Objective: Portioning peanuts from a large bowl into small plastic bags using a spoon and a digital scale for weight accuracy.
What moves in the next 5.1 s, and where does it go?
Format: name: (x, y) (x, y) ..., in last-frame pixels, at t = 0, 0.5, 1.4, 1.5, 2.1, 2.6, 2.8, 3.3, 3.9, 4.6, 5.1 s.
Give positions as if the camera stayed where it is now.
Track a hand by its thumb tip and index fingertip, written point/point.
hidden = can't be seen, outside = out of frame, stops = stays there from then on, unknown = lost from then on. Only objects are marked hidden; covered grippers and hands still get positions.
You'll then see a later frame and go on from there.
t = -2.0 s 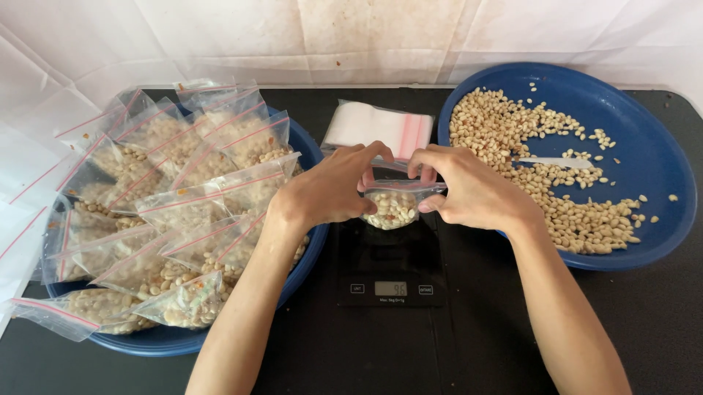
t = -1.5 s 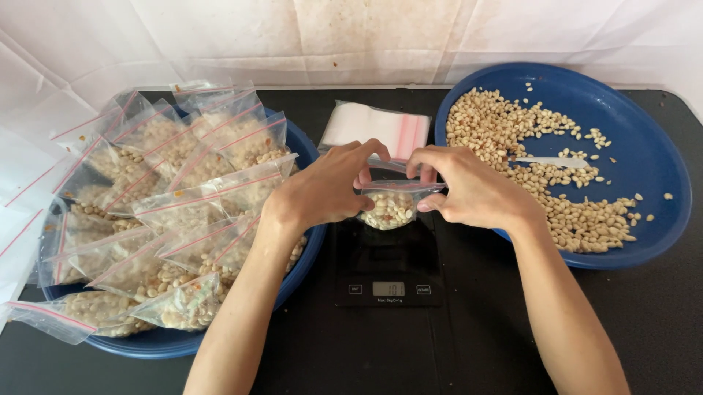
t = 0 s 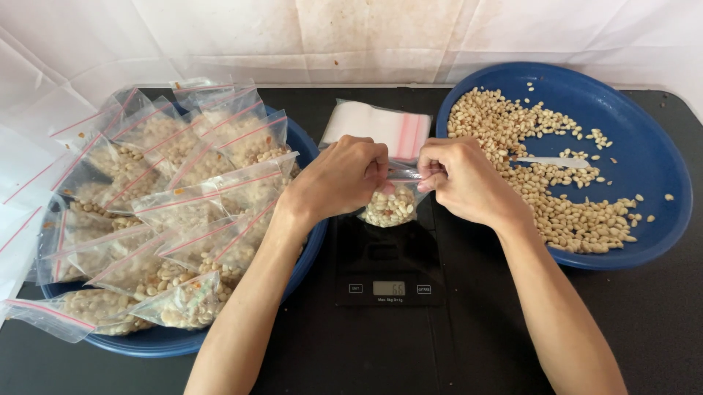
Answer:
filled zip bag of peanuts: (390, 201) (391, 204) (394, 204) (394, 203) (391, 194) (304, 164) (303, 179) stops
left hand: (369, 178)/(378, 183) (382, 180)/(390, 184) (387, 175)/(392, 183) (391, 177)/(395, 177) (376, 174)/(382, 179) (301, 150)/(293, 152) (288, 157)/(283, 166) (330, 173)/(313, 131) (339, 168)/(322, 128) (341, 166)/(326, 123) (346, 165)/(333, 132)
right hand: (424, 182)/(432, 185) (416, 185)/(415, 186) (425, 180)/(431, 181) (421, 184)/(426, 182) (409, 170)/(409, 167) (421, 153)/(419, 146) (421, 156)/(421, 149) (384, 184)/(375, 180) (389, 155)/(378, 152) (377, 155)/(383, 152) (388, 153)/(394, 153)

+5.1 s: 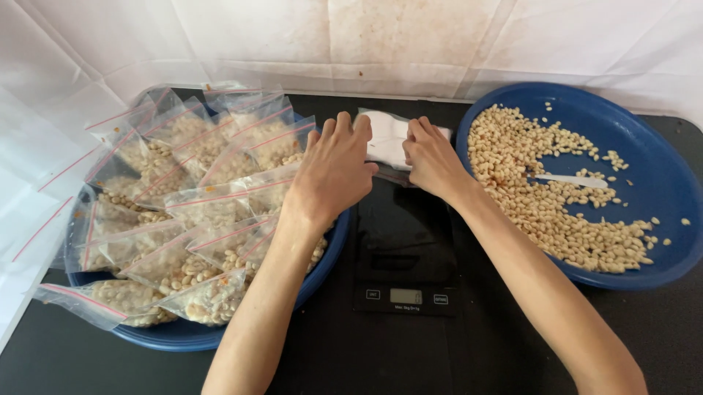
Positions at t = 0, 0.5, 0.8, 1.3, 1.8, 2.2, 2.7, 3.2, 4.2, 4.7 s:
clear zip bag with red strip: (392, 140) (409, 136) (464, 151) (443, 146) (430, 138) (426, 140) (425, 136) (448, 135) (421, 129) (435, 144)
left hand: (373, 172)/(363, 139) (399, 157)/(392, 128) (456, 190)/(454, 147) (440, 156)/(432, 151) (434, 163)/(431, 167) (426, 161)/(411, 172) (421, 149)/(410, 168) (422, 139)/(413, 159) (424, 153)/(413, 167) (463, 195)/(439, 113)
right hand: (409, 162)/(415, 163) (416, 130)/(420, 130) (468, 106)/(474, 100) (474, 116)/(473, 121) (431, 157)/(440, 165) (418, 156)/(421, 171) (428, 154)/(433, 170) (436, 148)/(443, 164) (433, 147)/(429, 139) (447, 140)/(448, 126)

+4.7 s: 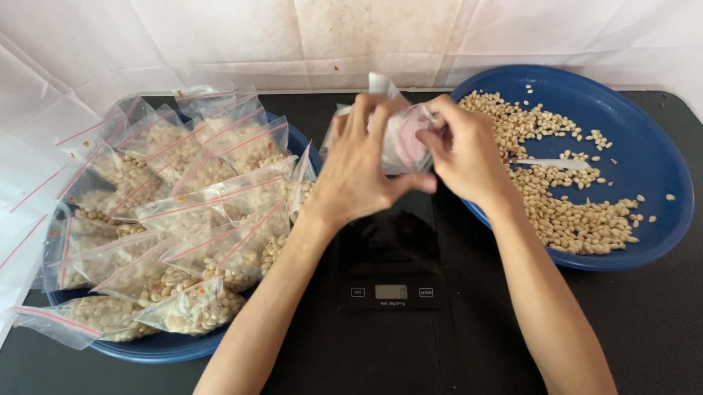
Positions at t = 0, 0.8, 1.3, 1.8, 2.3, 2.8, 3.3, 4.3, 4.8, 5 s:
clear zip bag with red strip: (404, 137) (407, 143) (413, 130) (415, 146) (408, 151) (408, 151) (436, 157) (470, 160) (477, 157) (469, 147)
metal spoon: (536, 162) (536, 162) (536, 162) (536, 162) (536, 162) (536, 162) (539, 160) (559, 134) (528, 121) (548, 99)
left hand: (435, 188)/(405, 106) (355, 124)/(373, 89) (370, 107)/(358, 91) (424, 172)/(418, 108) (429, 171)/(421, 128) (438, 173)/(430, 120) (450, 183)/(448, 128) (480, 184)/(476, 130) (484, 175)/(485, 127) (482, 161)/(473, 119)
right hand: (418, 132)/(417, 118) (453, 124)/(432, 109) (460, 157)/(442, 91) (409, 173)/(408, 123) (432, 182)/(408, 163) (431, 170)/(409, 157) (559, 161)/(538, 143) (592, 116)/(596, 113) (537, 100)/(538, 99) (593, 61)/(576, 69)

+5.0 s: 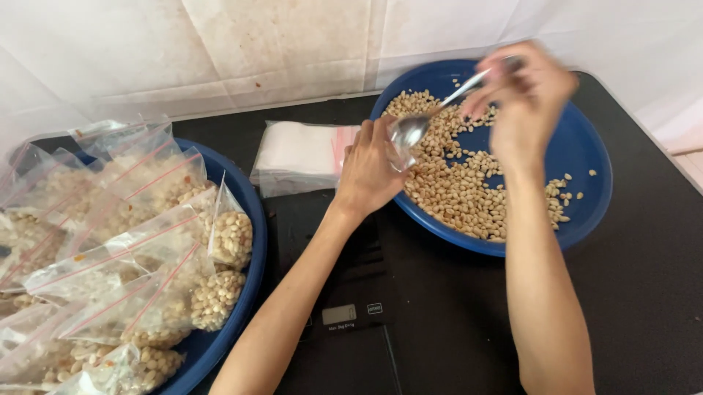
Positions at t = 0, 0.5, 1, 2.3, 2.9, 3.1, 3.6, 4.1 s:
metal spoon: (448, 101) (481, 110) (472, 135) (505, 119) (463, 141) (474, 138) (456, 125) (489, 99)
left hand: (412, 163)/(396, 122) (405, 166)/(389, 126) (409, 176)/(392, 130) (404, 168)/(389, 128) (407, 168)/(393, 123) (416, 176)/(403, 135) (415, 180)/(405, 135) (409, 178)/(396, 130)
right hand: (486, 57)/(476, 65) (514, 107)/(504, 105) (506, 122)/(501, 123) (551, 87)/(533, 82) (487, 123)/(481, 123) (506, 116)/(501, 120) (490, 97)/(485, 100) (539, 63)/(523, 68)

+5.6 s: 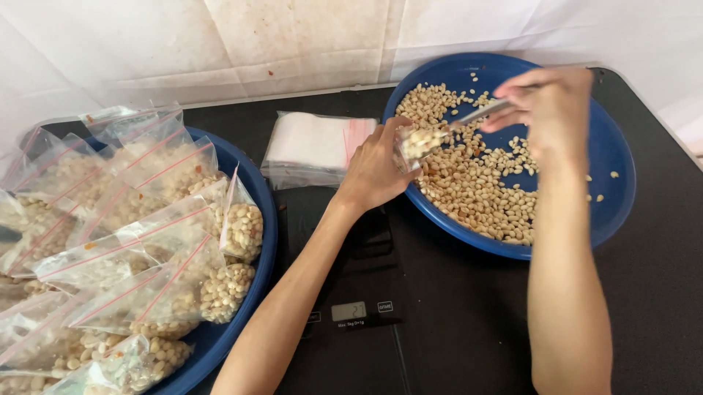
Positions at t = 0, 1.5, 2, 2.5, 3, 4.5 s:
clear zip bag with red strip: (406, 154) (400, 139) (417, 148) (399, 147) (382, 148) (403, 144)
metal spoon: (467, 118) (493, 133) (508, 118) (454, 105) (476, 135) (471, 107)
left hand: (422, 174)/(411, 124) (422, 153)/(412, 107) (433, 168)/(427, 117) (420, 159)/(414, 111) (411, 144)/(390, 92) (434, 159)/(409, 97)
right hand: (509, 80)/(494, 88) (527, 111)/(516, 113) (550, 89)/(545, 91) (513, 66)/(474, 72) (508, 109)/(496, 111) (528, 71)/(513, 73)

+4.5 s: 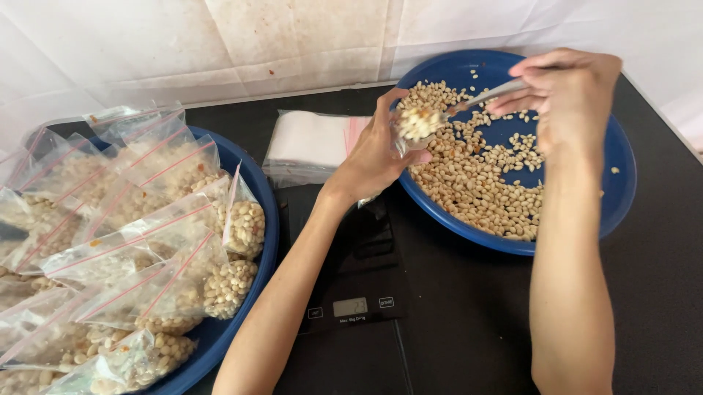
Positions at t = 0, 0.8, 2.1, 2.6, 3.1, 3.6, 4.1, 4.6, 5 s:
clear zip bag with red strip: (402, 140) (381, 152) (328, 158) (329, 185) (336, 196) (342, 200) (340, 186) (337, 199) (337, 195)
metal spoon: (470, 103) (519, 111) (469, 167) stops
left hand: (434, 155)/(409, 94) (410, 134)/(393, 89) (301, 151)/(302, 104) (306, 175)/(314, 132) (320, 198)/(327, 155) (324, 218)/(336, 164) (312, 174)/(323, 164) (300, 186)/(312, 174) (319, 208)/(316, 161)
right hand: (527, 66)/(511, 68) (581, 89)/(550, 78) (331, 191)/(321, 138) (327, 215)/(317, 175) (350, 227)/(325, 176) (358, 237)/(326, 185) (340, 223)/(330, 170) (350, 239)/(326, 176) (356, 236)/(324, 168)

